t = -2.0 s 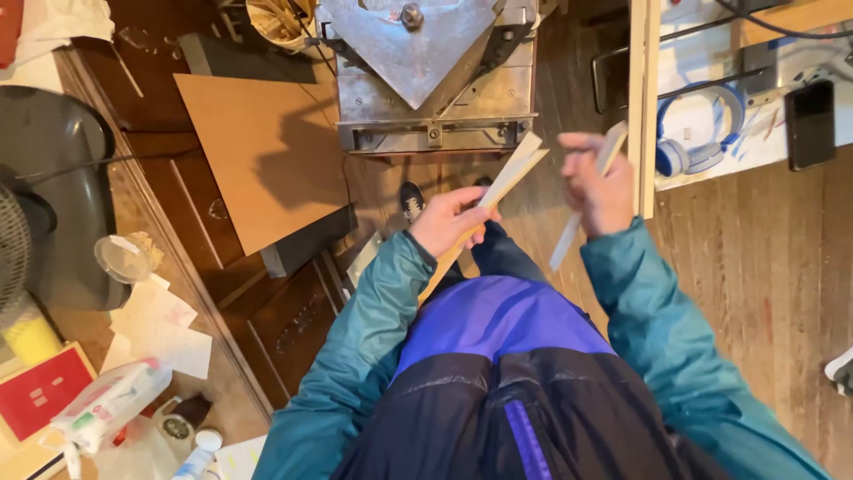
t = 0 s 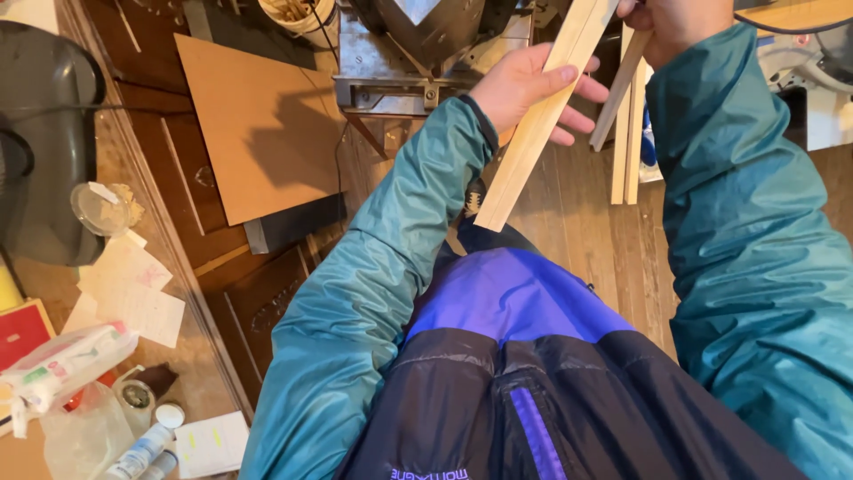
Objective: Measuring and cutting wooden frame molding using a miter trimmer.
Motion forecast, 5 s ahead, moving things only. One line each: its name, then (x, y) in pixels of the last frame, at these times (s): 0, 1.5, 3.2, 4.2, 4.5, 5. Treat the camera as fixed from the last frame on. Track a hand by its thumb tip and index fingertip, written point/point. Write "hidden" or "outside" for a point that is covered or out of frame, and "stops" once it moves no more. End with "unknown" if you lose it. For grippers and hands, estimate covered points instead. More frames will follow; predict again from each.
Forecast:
short pale wooden molding strip: (540, 113) hidden (602, 185) (451, 187) (422, 193) (414, 179)
pale wooden molding strip: (557, 104) (697, 61) hidden hidden hidden hidden
thin wooden molding strip: (622, 80) (676, 67) hidden hidden hidden hidden
blue tape measure: hidden outside outside (837, 37) (568, 211) (458, 238)
left hand: (573, 68)/(594, 61) (553, 240)/(569, 203) (569, 212)/(568, 208) (449, 235)/(449, 216) (436, 235)/(443, 209) (439, 232)/(440, 224)
right hand: outside (667, 137)/(703, 131) outside (846, 63)/(834, 28) (550, 226)/(560, 192) (432, 268)/(441, 221)

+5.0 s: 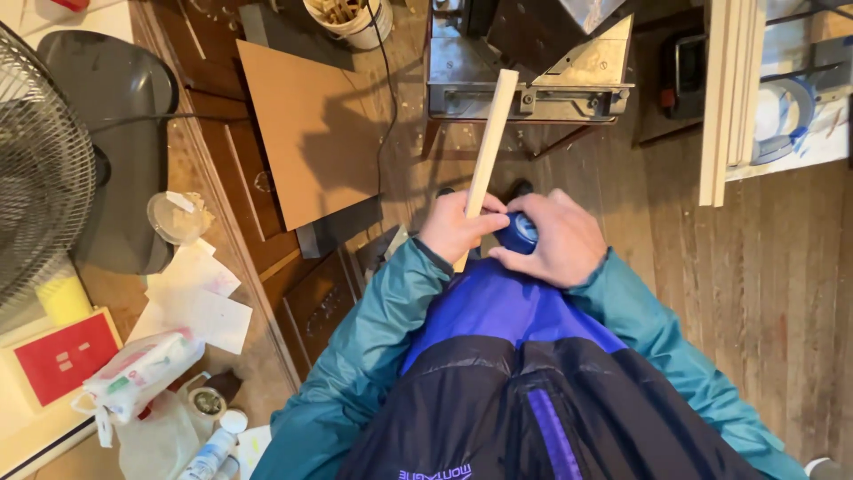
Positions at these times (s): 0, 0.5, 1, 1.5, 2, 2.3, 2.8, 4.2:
short pale wooden molding strip: (485, 167) (324, 163) (401, 164) (409, 158) (418, 153) (416, 154) (408, 152) (407, 144)
blue tape measure: (518, 232) (625, 271) (564, 247) (552, 246) (546, 240) stops
left hand: (503, 222)/(503, 215) (327, 176)/(345, 173) (418, 174)/(403, 149) (428, 166)/(413, 141) (438, 162)/(424, 137) (436, 159)/(425, 139) (429, 156)/(418, 138) (431, 150)/(421, 132)
right hand: (497, 256)/(512, 210) (609, 273)/(610, 268) (549, 238)/(548, 249) (536, 237)/(537, 245) (533, 232)/(535, 239) (533, 230)/(536, 235) stops

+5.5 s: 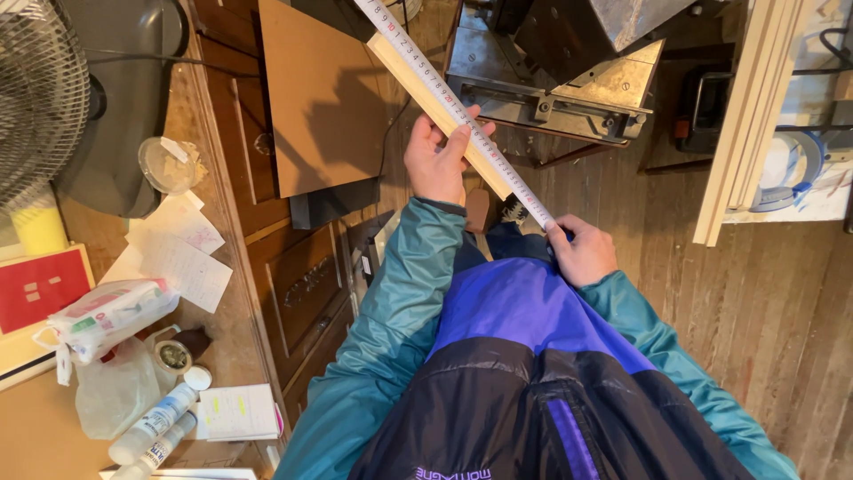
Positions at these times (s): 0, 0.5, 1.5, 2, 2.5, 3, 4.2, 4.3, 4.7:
short pale wooden molding strip: (440, 117) (436, 122) (393, 156) (391, 175) (385, 177) (397, 163) (414, 140) (416, 132) (425, 131)
blue tape measure: (561, 236) (562, 235) (562, 186) (556, 196) (554, 207) (557, 220) (558, 226) (562, 223) (663, 223)
left hand: (464, 127)/(454, 104) (460, 131)/(450, 108) (418, 159)/(399, 143) (412, 175)/(393, 160) (407, 174)/(392, 159) (419, 165)/(406, 147) (440, 145)/(428, 123) (440, 140)/(423, 118) (407, 128)/(417, 101)
right hand: (551, 224)/(550, 230) (552, 224)/(552, 229) (544, 183)/(549, 183) (538, 193)/(541, 195) (539, 202)/(543, 202) (543, 213)/(545, 214) (546, 216)/(547, 221) (552, 215)/(552, 219) (675, 196)/(656, 199)

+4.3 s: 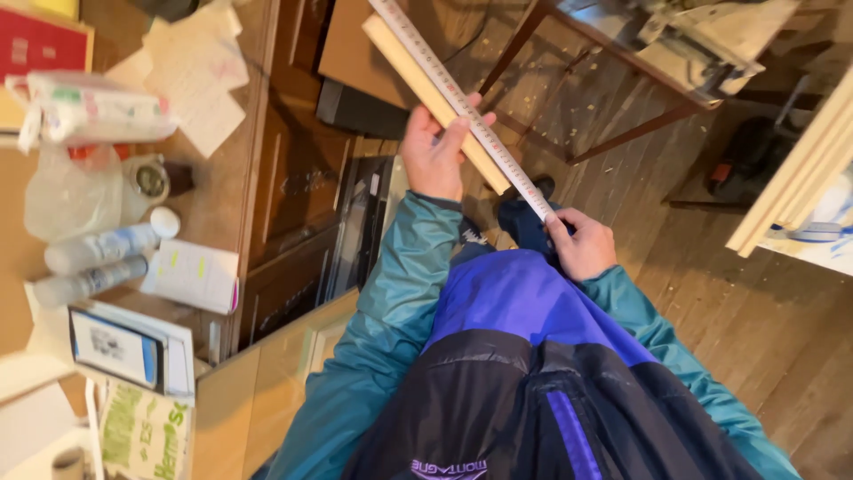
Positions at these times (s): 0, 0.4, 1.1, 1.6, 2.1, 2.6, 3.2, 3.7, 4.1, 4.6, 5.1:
short pale wooden molding strip: (436, 105) (445, 107) outside outside outside outside outside outside outside outside outside
blue tape measure: (560, 229) (659, 248) (655, 282) (655, 270) (747, 242) outside outside hidden hidden hidden hidden
triangular metal miter trimmer blade head: outside outside outside outside outside outside outside outside outside outside (738, 21)
left hand: (458, 119)/(446, 93) (427, 99)/(442, 74) (448, 20)/(449, 6) (485, 1)/outside (474, 14)/(449, 16) (475, 19)/(467, 9) outside (540, 2)/outside (557, 14)/outside outside outside
right hand: (551, 219)/(550, 224) (676, 223)/(656, 224) (652, 264)/(649, 258) (652, 257)/(651, 255) (741, 227)/(737, 223) outside (852, 226)/outside (649, 136)/(654, 130) (662, 60)/(668, 46) (748, 73)/(765, 70) (729, 91)/(736, 91)

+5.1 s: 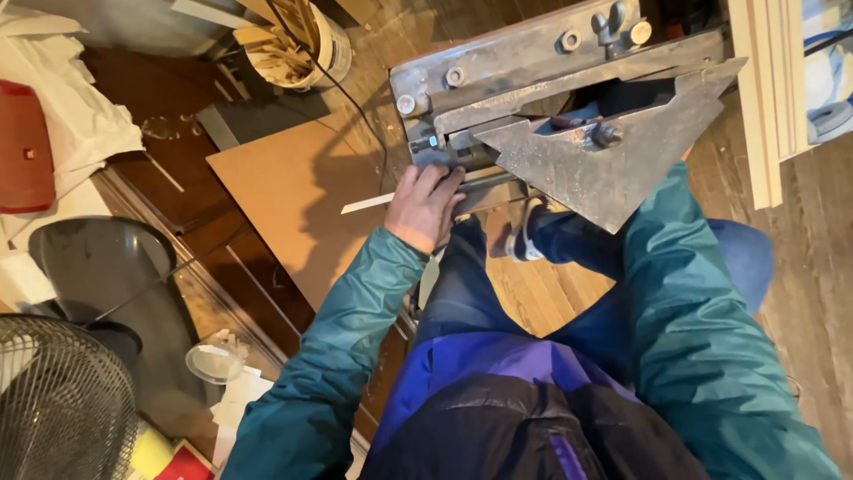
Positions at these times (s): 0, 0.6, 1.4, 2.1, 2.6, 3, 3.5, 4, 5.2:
triangular metal miter trimmer blade head: (608, 152) (581, 142) (571, 140) (565, 146) (585, 154) (586, 152) (567, 140) (572, 143) (587, 142)
right hand: (661, 86)/(670, 75) (668, 88)/(665, 99) (648, 90)/(649, 102) (662, 94)/(657, 95) (661, 100)/(658, 104) (654, 97)/(657, 93) (657, 94)/(661, 88) (645, 90)/(647, 100) (638, 91)/(642, 98)

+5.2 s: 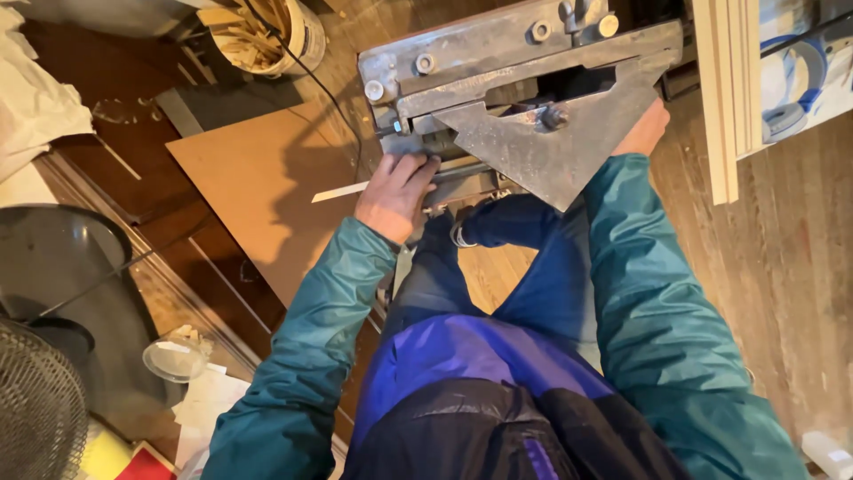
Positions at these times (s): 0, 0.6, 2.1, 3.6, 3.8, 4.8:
short pale wooden molding strip: (396, 180) (395, 183) (351, 185) (404, 178) (405, 179) (377, 186)
triangular metal miter trimmer blade head: (554, 135) (540, 137) (538, 118) (537, 124) (552, 125) (558, 125)
left hand: (431, 190)/(437, 160) (431, 192)/(437, 164) (377, 180)/(383, 160) (441, 187)/(445, 158) (443, 188)/(447, 160) (387, 187)/(391, 170)
right hand: (610, 88)/(614, 95) (617, 77)/(618, 80) (631, 65)/(634, 95) (621, 69)/(625, 83) (638, 73)/(626, 75) (617, 76)/(623, 78)

